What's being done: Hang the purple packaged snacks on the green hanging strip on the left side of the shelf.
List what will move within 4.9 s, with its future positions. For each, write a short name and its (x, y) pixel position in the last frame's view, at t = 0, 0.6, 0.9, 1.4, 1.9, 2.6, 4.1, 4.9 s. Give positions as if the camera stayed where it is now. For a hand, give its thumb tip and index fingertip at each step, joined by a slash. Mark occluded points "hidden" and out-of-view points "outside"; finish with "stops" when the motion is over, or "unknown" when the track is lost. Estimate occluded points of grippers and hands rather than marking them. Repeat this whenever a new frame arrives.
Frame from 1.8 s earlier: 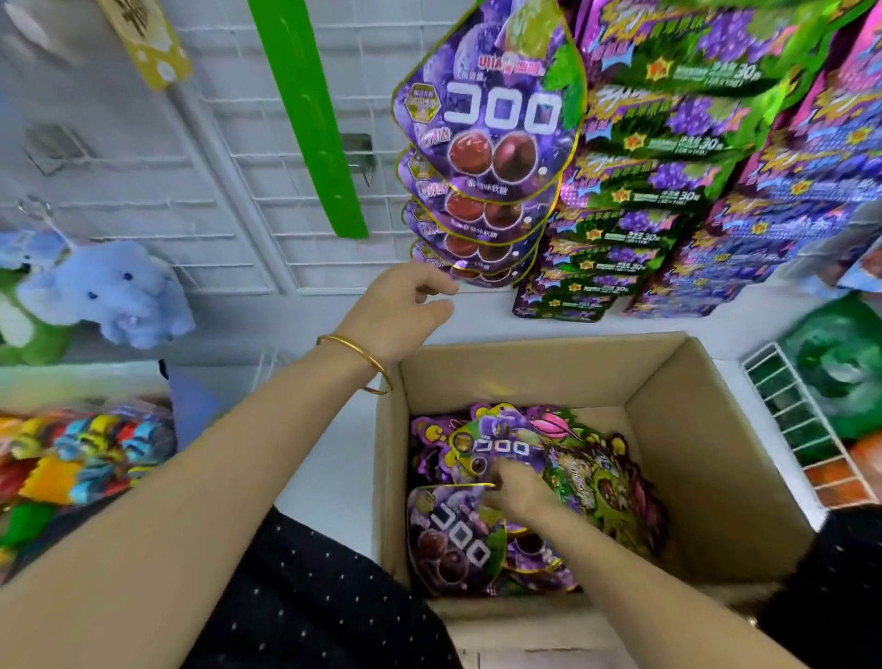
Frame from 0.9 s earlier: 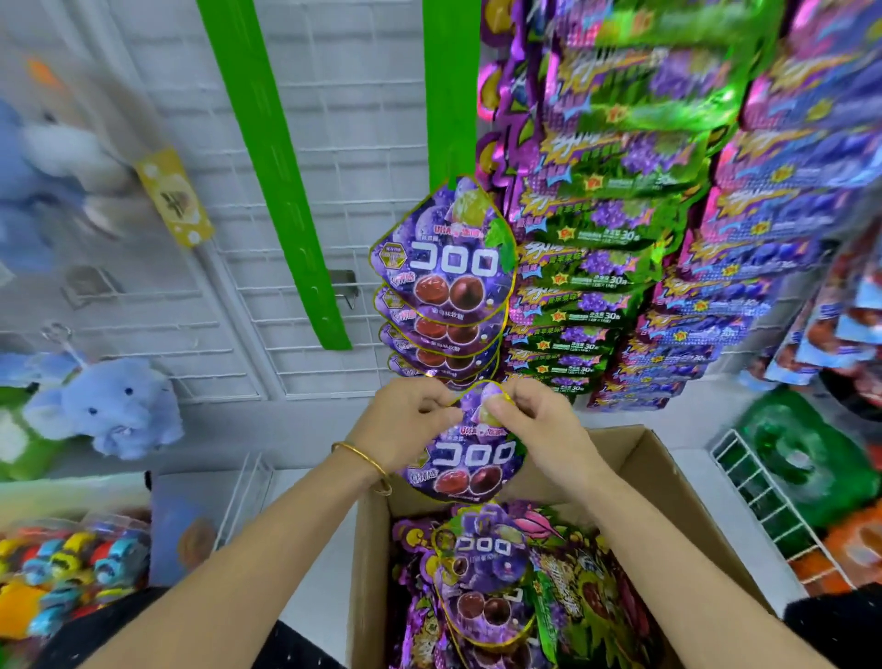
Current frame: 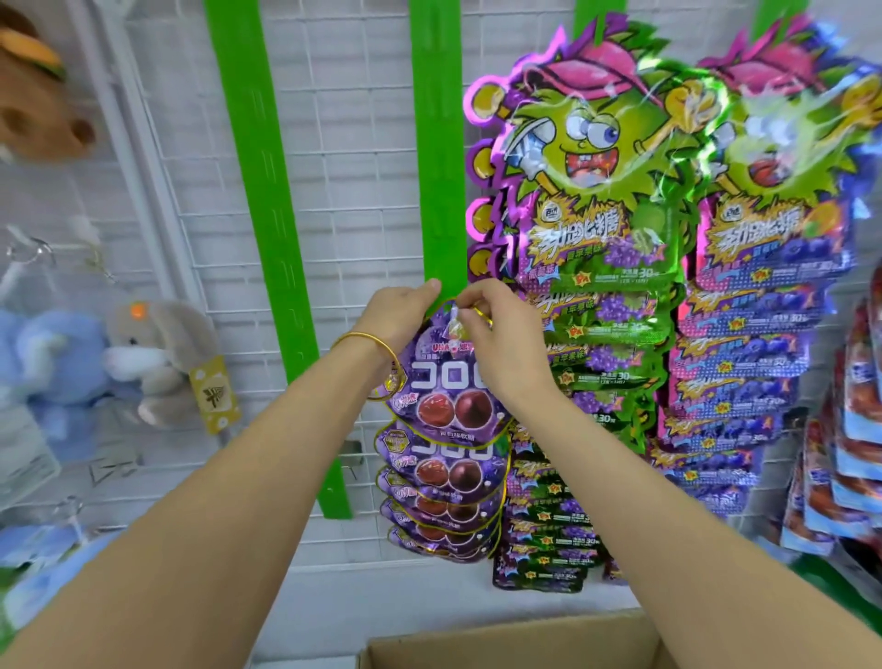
purple grape gummy pouch: (448, 379) (446, 405) (441, 436) stops
blue-purple grape gummy pouch: outside outside outside outside outside outside (440, 340) (444, 391)
left hand: (439, 277)/(439, 314) (433, 345)/(435, 344) (403, 486)/(404, 448) (423, 594)/(432, 581) (418, 593)/(427, 580) (443, 646)/(429, 606) (435, 224)/(433, 259) (452, 566)/(459, 544)
right hand: (463, 307)/(458, 298) (467, 351)/(456, 334) (525, 492)/(505, 467) outside outside outside (471, 273)/(458, 241) (514, 582)/(500, 553)

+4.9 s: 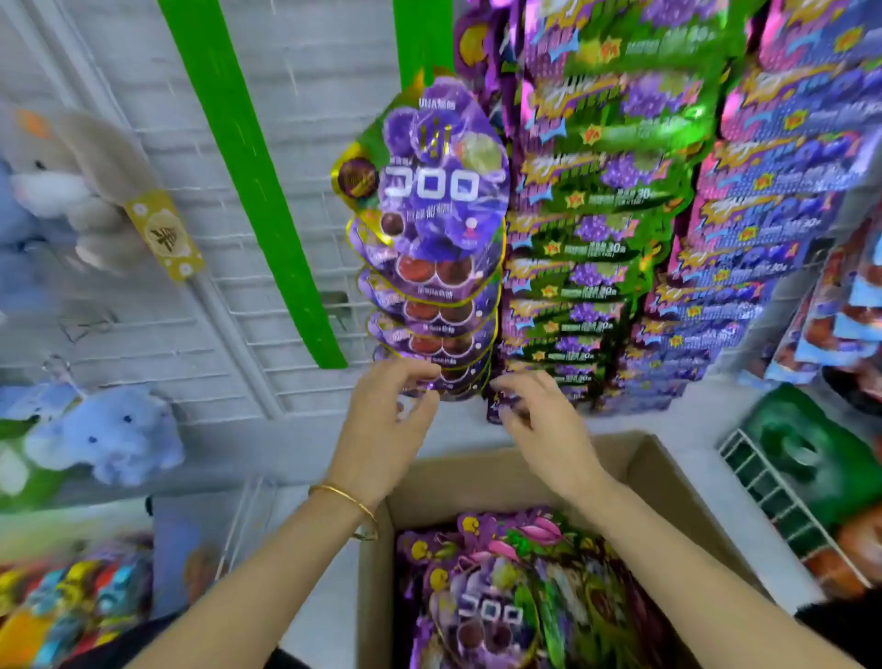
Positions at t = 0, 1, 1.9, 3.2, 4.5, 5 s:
purple grape gummy pouch: (485, 615) (463, 543) (409, 29) (403, 70) stops
purple grape gummy pouch: (499, 659) (499, 659) hidden hidden (499, 646) (466, 559)
left hand: (442, 389)/(450, 368) (457, 495)/(451, 462) outside (425, 351)/(431, 334) (446, 471)/(455, 464) (462, 501)/(462, 496)
right hand: (505, 404)/(492, 381) (489, 521)/(497, 506) outside (498, 363)/(480, 336) (492, 591)/(528, 591) (473, 492)/(481, 500)

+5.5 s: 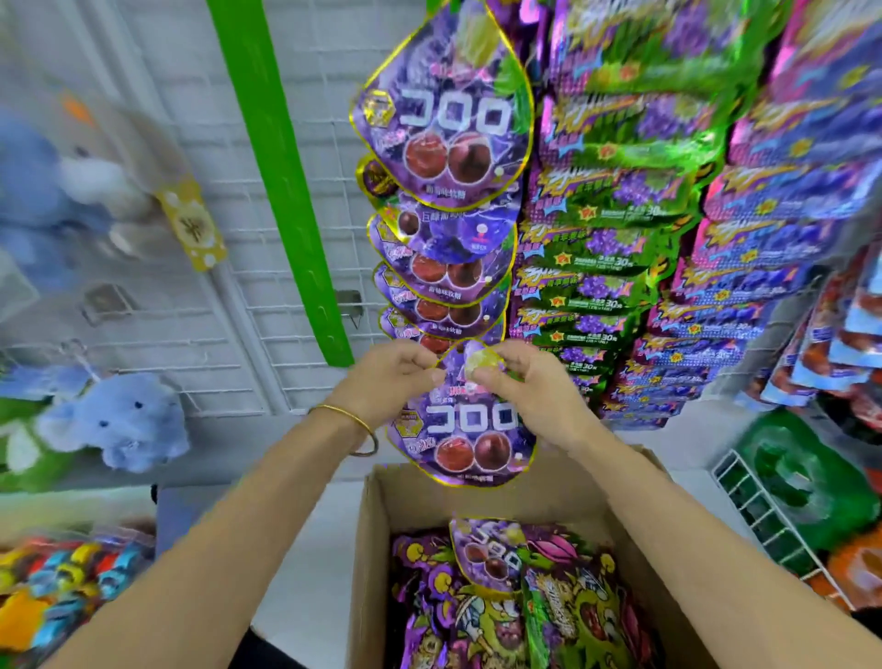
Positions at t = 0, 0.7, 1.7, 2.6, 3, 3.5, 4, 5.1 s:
purple grape gummy pouch: (466, 421) (456, 36) (446, 52) hidden hidden hidden (443, 78) (443, 78)
purple grape gummy pouch: (489, 555) hidden hidden (486, 553) (502, 547) (461, 488) (490, 321) outside
left hand: (441, 377)/(438, 374) outside (396, 33)/outside (445, 451)/(453, 437) (445, 457)/(448, 457) (453, 493)/(456, 475) (386, 226)/(377, 194) outside
right hand: (472, 369)/(476, 375) outside outside (455, 597)/(490, 545) (514, 533)/(509, 531) (503, 489)/(493, 455) (513, 293)/(502, 250) outside

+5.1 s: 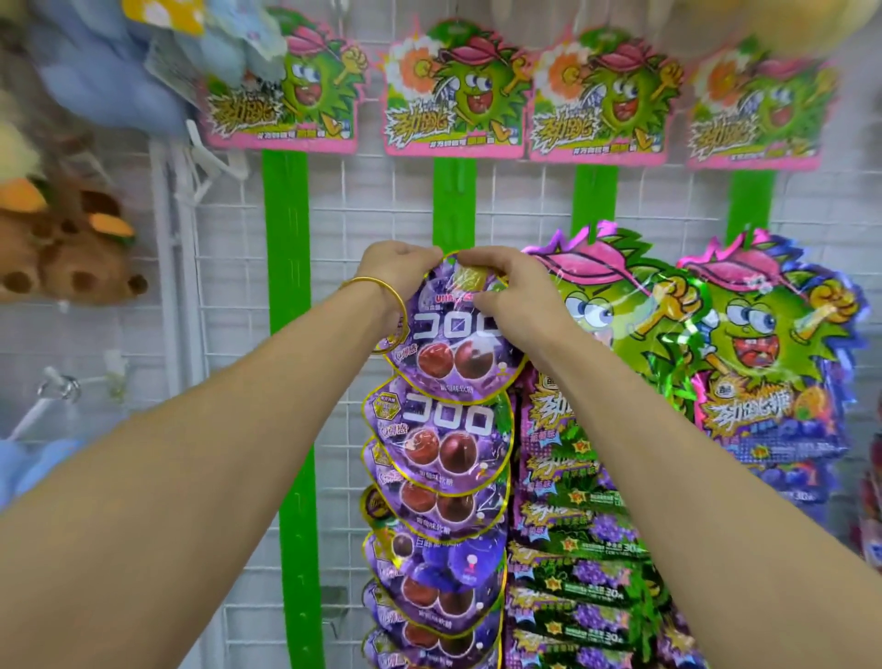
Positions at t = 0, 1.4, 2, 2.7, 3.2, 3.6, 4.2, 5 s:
purple grape gummy pouch: (455, 328) hidden hidden hidden (458, 408) (458, 408) hidden hidden
left hand: (443, 253)/(442, 260) outside outside outside outside (234, 628)/(252, 594) (307, 638)/(311, 639) (287, 642)/outside
right hand: (481, 300)/(461, 255) outside outside outside outside outside outside outside

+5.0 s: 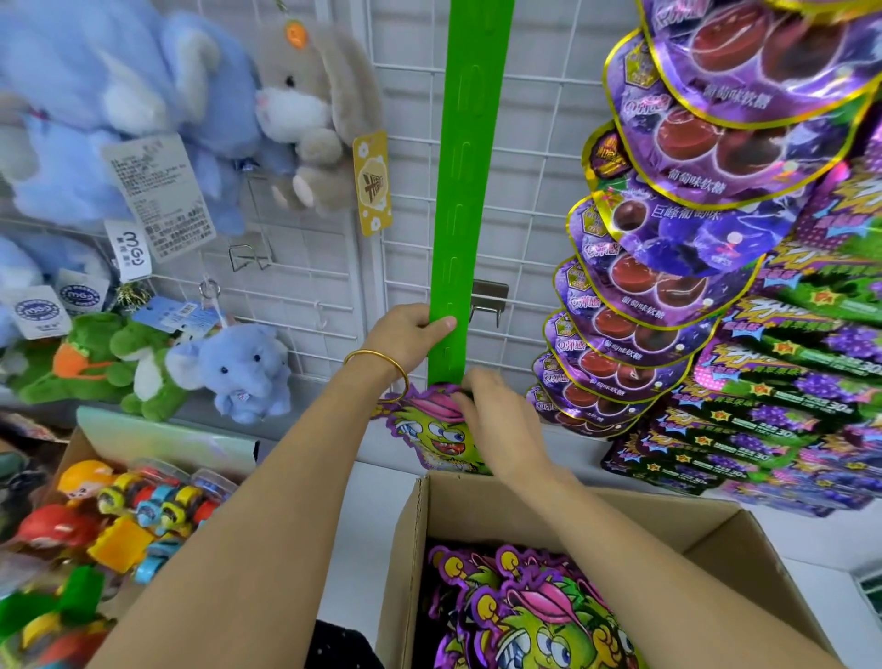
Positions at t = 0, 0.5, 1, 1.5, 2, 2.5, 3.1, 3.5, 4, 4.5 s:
green and purple monster candy packet: (438, 430) (444, 409) (440, 408) (449, 414) (485, 443) (504, 464) stops
green and purple monster candy packet: (544, 635) (544, 635) (544, 635) (544, 635) (544, 635) outside (557, 568) (485, 404) (462, 386) (457, 387)
left hand: (454, 318)/(428, 338) (459, 316)/(429, 340) (458, 314)/(431, 337) (456, 338)/(453, 347) (444, 445)/(435, 379) (486, 513)/(481, 459) (464, 366)/(449, 356) (466, 269)/(452, 257) (482, 280)/(476, 298) (482, 280)/(451, 303)
right hand: (454, 389)/(465, 388) (470, 340)/(484, 339) (472, 334)/(481, 334) (468, 364)/(481, 358) (549, 566)/(543, 529) (539, 653)/(585, 583) (570, 532)/(576, 525) (512, 375)/(506, 365) (493, 317)/(512, 336) (482, 321)/(503, 327)

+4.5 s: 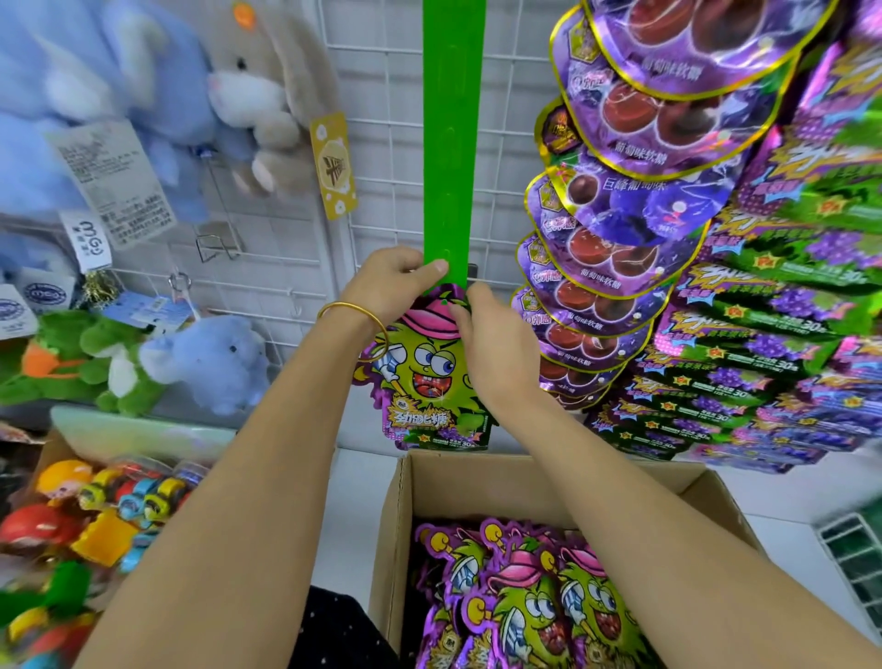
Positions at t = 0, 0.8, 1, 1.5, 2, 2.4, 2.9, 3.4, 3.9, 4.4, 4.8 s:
green and purple monster candy packet: (430, 366) (419, 372) (418, 363) (421, 371) (424, 339) stops
green and purple monster candy packet: (601, 610) (601, 610) (601, 610) (601, 610) (610, 603) (608, 606) (616, 557) (550, 544) (480, 480) (427, 367) (409, 320)
left hand: (448, 259)/(418, 283) (389, 323)/(402, 285) (385, 321)/(397, 275) (399, 333)/(411, 274) (503, 470)/(507, 421) (511, 465)/(515, 427) (533, 472)/(521, 448) (503, 504)/(526, 485) (415, 409)/(444, 405) (419, 240)/(401, 220) (439, 215)/(402, 244)
right hand: (451, 300)/(473, 305) (495, 348)/(468, 307) (494, 341)/(469, 303) (464, 373)/(463, 318) (572, 619)/(593, 576) (537, 601)/(597, 588) (607, 560)/(610, 565) (508, 569)/(505, 561) (498, 405)/(501, 392) (455, 311)/(452, 314) (448, 254)/(454, 258)

